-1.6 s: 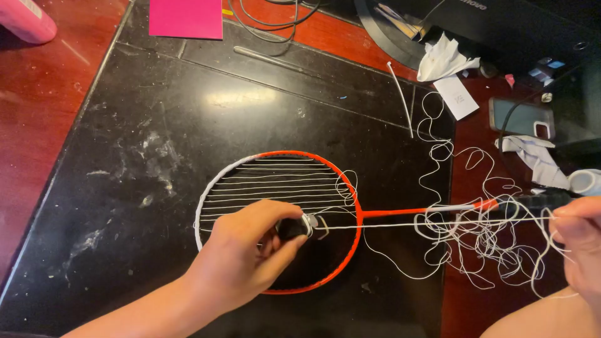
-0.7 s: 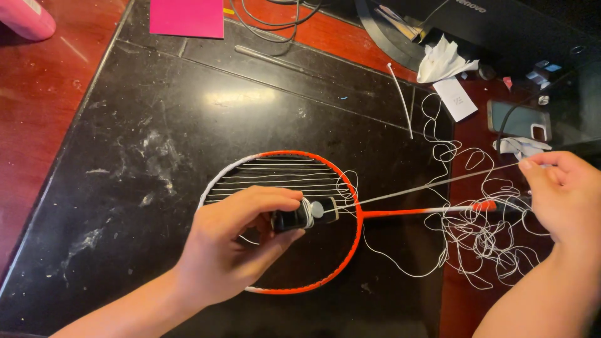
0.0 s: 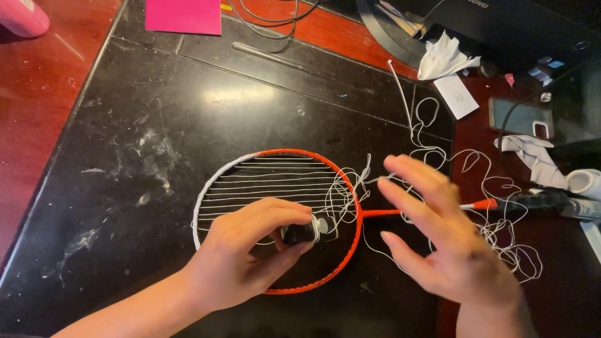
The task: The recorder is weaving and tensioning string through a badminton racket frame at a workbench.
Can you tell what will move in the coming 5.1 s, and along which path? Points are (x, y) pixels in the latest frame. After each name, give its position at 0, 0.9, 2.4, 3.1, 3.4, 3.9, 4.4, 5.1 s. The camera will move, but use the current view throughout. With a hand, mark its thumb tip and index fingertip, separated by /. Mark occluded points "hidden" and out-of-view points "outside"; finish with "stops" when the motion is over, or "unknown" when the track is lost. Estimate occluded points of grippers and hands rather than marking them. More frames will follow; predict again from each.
small black bike light with round silver button: (304, 230) (325, 247) (283, 202) (309, 219) (303, 196) (328, 211) (366, 179) (380, 200)
long white racket string: (484, 221) (486, 228) (493, 207) (471, 229) (473, 229) (436, 211) (483, 223) (514, 232)
left hand: (302, 249)/(310, 219) (301, 268)/(311, 237) (279, 215)/(277, 183) (299, 239)/(298, 211) (293, 233)/(302, 207) (295, 228)/(303, 206) (338, 187)/(361, 159) (358, 221)/(369, 175)
right hand: (385, 241)/(386, 184) (377, 194)/(373, 186) (600, 162)/(592, 166) (339, 236)/(332, 195) (354, 263)/(359, 252) (468, 189)/(463, 192) (537, 194)/(538, 199) (386, 223)/(391, 193)

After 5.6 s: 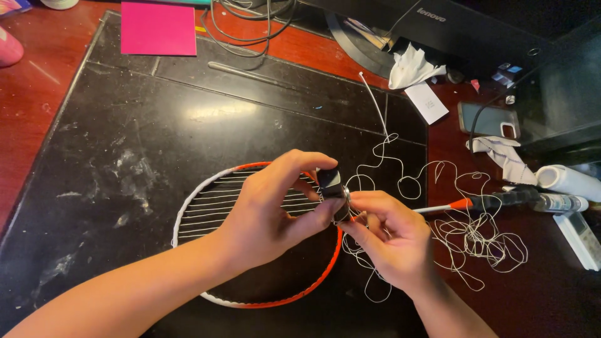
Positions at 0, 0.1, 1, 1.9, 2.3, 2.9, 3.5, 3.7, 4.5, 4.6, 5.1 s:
small black bike light with round silver button: (333, 191) (337, 189) (290, 83) (338, 54) (338, 54) hidden hidden hidden hidden hidden hidden
long white racket string: (465, 230) (466, 230) (431, 217) (501, 227) (494, 238) (469, 226) stops
left hand: (335, 204)/(332, 162) (338, 212)/(338, 163) (297, 87)/(283, 58) (388, 206)/(397, 182) (362, 266)/(360, 261) (348, 267)/(348, 260) (345, 268)/(344, 249) (343, 269)/(344, 248) (345, 268)/(342, 247) (346, 269)/(342, 247) (346, 269)/(343, 240)
right hand: (348, 225)/(350, 199) (349, 226)/(351, 205) (428, 187)/(426, 184) (381, 215)/(393, 223) (381, 252)/(382, 246) (355, 273)/(350, 239) (381, 244)/(383, 243) (381, 246)/(383, 246) (376, 244)/(376, 243) (376, 243)/(377, 242) (374, 240)/(373, 232)

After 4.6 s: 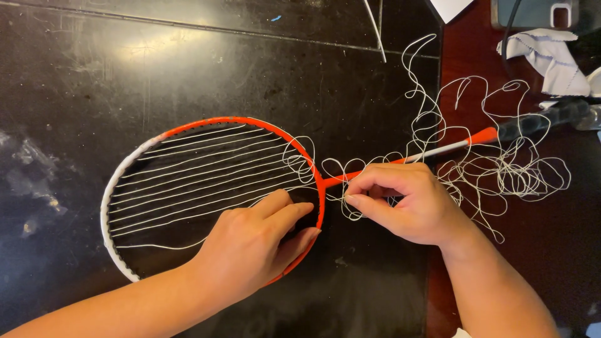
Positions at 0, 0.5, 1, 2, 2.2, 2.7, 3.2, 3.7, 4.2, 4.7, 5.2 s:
long white racket string: (484, 169) (484, 169) (486, 172) (490, 172) (489, 173) (490, 173) (492, 174) stops
left hand: (313, 235)/(307, 209) (312, 235)/(308, 201) (312, 236)/(309, 199) (322, 247)/(323, 234) (316, 241)/(327, 223) (315, 246)/(320, 231) (316, 242)/(319, 227) (316, 235)/(315, 207) (316, 234)/(315, 207) (317, 234)/(317, 207) (311, 221)/(317, 194)
right hand: (354, 198)/(354, 197) (351, 195)/(349, 186) (352, 191)/(355, 183) (343, 237)/(335, 226) (342, 226)/(338, 219) (339, 245)/(339, 231) (338, 224)/(338, 219) (348, 205)/(348, 201) (347, 201)/(347, 196) (346, 200)/(345, 195) (339, 204)/(337, 194)

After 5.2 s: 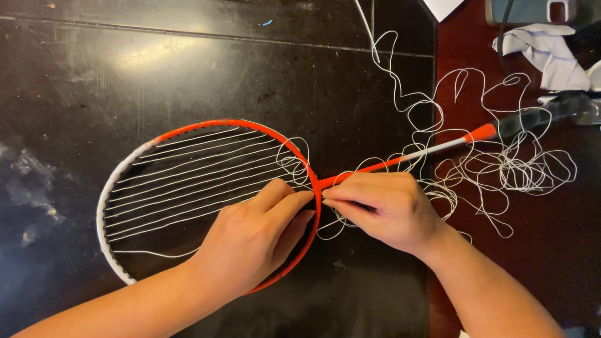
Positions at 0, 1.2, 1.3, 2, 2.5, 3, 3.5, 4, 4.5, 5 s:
long white racket string: (488, 169) (514, 215) (513, 207) (500, 187) (518, 222) (515, 217) (500, 188) (499, 197) (500, 192) (498, 190)
left hand: (305, 222)/(311, 194) outside outside (287, 208)/(295, 193) (172, 163)/(190, 167) (204, 208)/(191, 195) (277, 209)/(272, 204) (282, 216)/(275, 209) (202, 235)/(186, 222) (169, 213)/(140, 205)
right hand: (334, 204)/(332, 194) (327, 203)/(309, 182) (326, 203)/(310, 182) (326, 203)/(310, 184) (325, 204)/(312, 187) (321, 203)/(311, 185) (322, 205)/(310, 188) (324, 203)/(313, 182) (331, 194)/(337, 192) (334, 197)/(340, 197)

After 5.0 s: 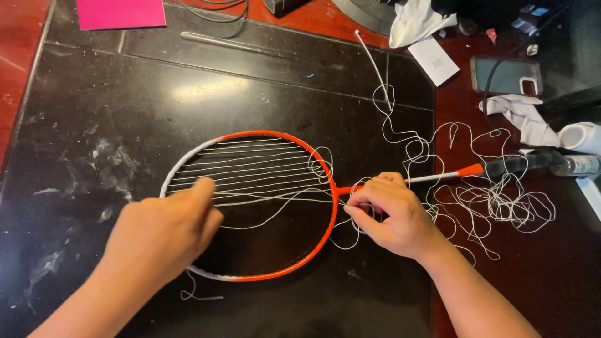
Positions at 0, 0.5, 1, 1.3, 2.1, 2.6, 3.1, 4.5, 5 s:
long white racket string: (477, 202) (481, 201) (485, 202) (485, 202) (486, 199) (471, 200) (471, 195) (465, 202) (461, 203)
orange and white badminton racket: (337, 192) (338, 192) (337, 193) (337, 193) (333, 194) (328, 192) (326, 193) (297, 197) (294, 198)
left hand: (218, 211)/(199, 202) (44, 187)/(22, 166) (316, 213)/(313, 206) (294, 219)/(298, 208) (284, 226)/(286, 218) (287, 221)/(287, 213) (281, 217)/(286, 209) (22, 179)/(20, 180) (90, 211)/(110, 154)
right hand: (350, 211)/(355, 211) (345, 213)/(346, 205) (346, 212)/(348, 206) (375, 188)/(377, 185) (428, 160)/(424, 158) (347, 216)/(347, 199) (365, 208)/(365, 210) (348, 213)/(351, 207) (352, 215)/(356, 213)

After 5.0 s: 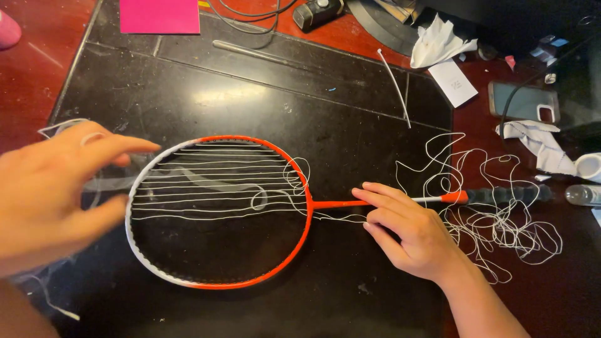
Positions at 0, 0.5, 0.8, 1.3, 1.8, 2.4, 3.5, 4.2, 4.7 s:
orange and white badminton racket: (312, 205) (314, 205) (316, 205) (323, 209) (323, 208) (318, 213) (320, 213) (325, 215) (326, 216)
left hand: (122, 201)/(145, 149) (287, 230)/(299, 216) (289, 224)/(295, 214) (310, 232)/(316, 213) (302, 228)/(300, 221) (292, 240)/(283, 230) unknown
right hand: (369, 227)/(374, 225) (361, 232)/(374, 228) (362, 234)/(370, 226) (373, 238)/(359, 223) (359, 237)/(351, 236) (338, 235)/(343, 229) (338, 234)/(341, 231) (334, 239)/(334, 228) (336, 235)/(338, 226)

